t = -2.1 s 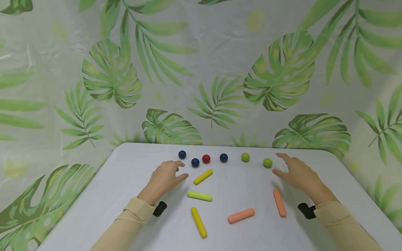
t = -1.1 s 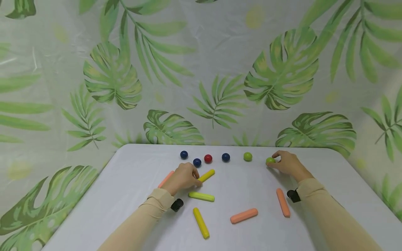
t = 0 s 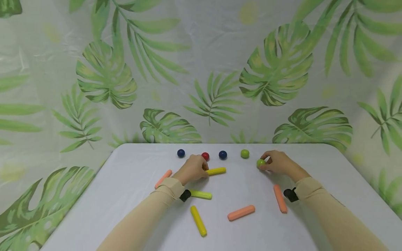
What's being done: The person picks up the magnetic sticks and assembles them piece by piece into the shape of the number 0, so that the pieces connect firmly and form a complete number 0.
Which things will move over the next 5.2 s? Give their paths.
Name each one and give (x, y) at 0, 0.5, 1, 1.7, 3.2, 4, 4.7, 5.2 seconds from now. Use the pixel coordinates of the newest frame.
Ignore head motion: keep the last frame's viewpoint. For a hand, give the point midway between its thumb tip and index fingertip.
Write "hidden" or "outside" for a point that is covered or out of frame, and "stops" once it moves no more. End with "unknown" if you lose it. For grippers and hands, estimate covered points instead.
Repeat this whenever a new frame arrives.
yellow magnetic stick: (215, 172) (223, 169) (227, 169) stops
green magnetic ball: (261, 164) (252, 166) (247, 169) (244, 169) (243, 170) (243, 168) (241, 166) (241, 165)
left hand: (211, 174) (218, 171) (222, 169) (223, 169) (210, 158) (199, 156) (198, 160) (199, 160)
right hand: (263, 164) (254, 167) (248, 169) (245, 170) (246, 171) (241, 170) (237, 170) (236, 170)

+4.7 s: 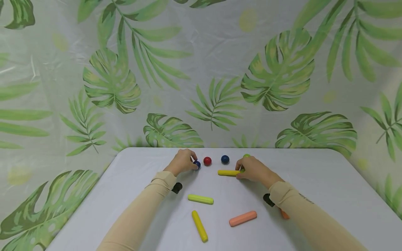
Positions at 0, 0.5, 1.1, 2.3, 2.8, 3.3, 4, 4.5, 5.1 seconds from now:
yellow magnetic stick: (229, 172) (229, 172) (229, 171) (228, 171) (227, 171) (227, 172) (227, 171) (226, 171) (220, 169)
blue magnetic ball: (197, 165) (197, 164) (199, 166) (209, 170) stops
left hand: (200, 164) (201, 164) (203, 166) (213, 169) (215, 170) (215, 170) (214, 170) (205, 172) (202, 189)
right hand: (238, 174) (238, 175) (238, 174) (237, 173) (236, 173) (236, 173) (236, 172) (230, 170) (220, 169)

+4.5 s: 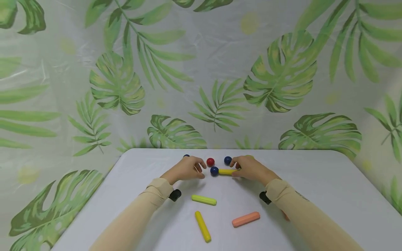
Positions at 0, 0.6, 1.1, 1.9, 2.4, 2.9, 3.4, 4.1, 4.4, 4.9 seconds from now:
lime green magnetic stick: (204, 199) (204, 199) (204, 200) (205, 200) (205, 200) (205, 199) (206, 194) (204, 188) (205, 186) (210, 186)
left hand: (208, 173) (205, 190) (204, 198) (205, 199) (206, 199) (206, 198) (207, 195) (206, 189) (208, 188) (213, 187)
right hand: (233, 171) (223, 170) (219, 170) stops

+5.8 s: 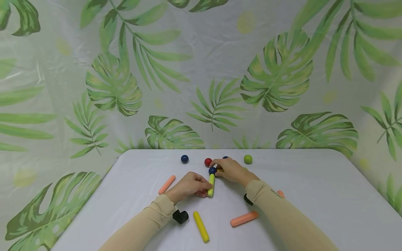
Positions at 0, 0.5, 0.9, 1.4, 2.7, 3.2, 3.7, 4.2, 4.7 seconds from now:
blue magnetic ball: (185, 159) (185, 159) (185, 159) (185, 159) (185, 159) (187, 158) (191, 160) (191, 168) (197, 180)
left hand: (214, 186) (214, 186) (207, 180) (191, 161) (190, 157) (191, 158) (195, 160) (195, 168) (200, 179)

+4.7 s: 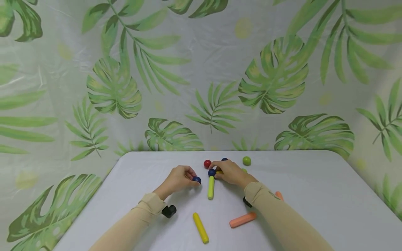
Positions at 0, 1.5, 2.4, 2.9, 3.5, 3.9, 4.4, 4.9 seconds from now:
blue magnetic ball: (197, 181) (203, 199) (208, 205) (209, 202) stops
left hand: (200, 180) (206, 199) (211, 205) (211, 201) (211, 200) (211, 200) (206, 200) (200, 209)
right hand: (215, 173) (215, 173) (215, 173) (216, 173) (215, 171) (217, 174) (215, 191) (213, 197)

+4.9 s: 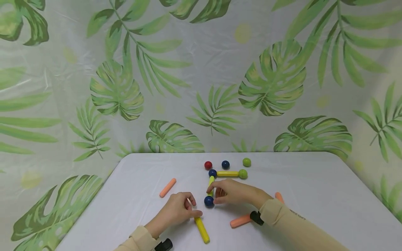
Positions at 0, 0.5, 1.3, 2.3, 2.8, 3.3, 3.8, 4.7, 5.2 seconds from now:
yellow magnetic stick: (202, 229) (202, 229) (191, 231) (191, 231) (199, 230) (205, 224) (207, 222) stops
left hand: (201, 210) (203, 212) (200, 215) (197, 225) (204, 223) (209, 218) (211, 216) stops

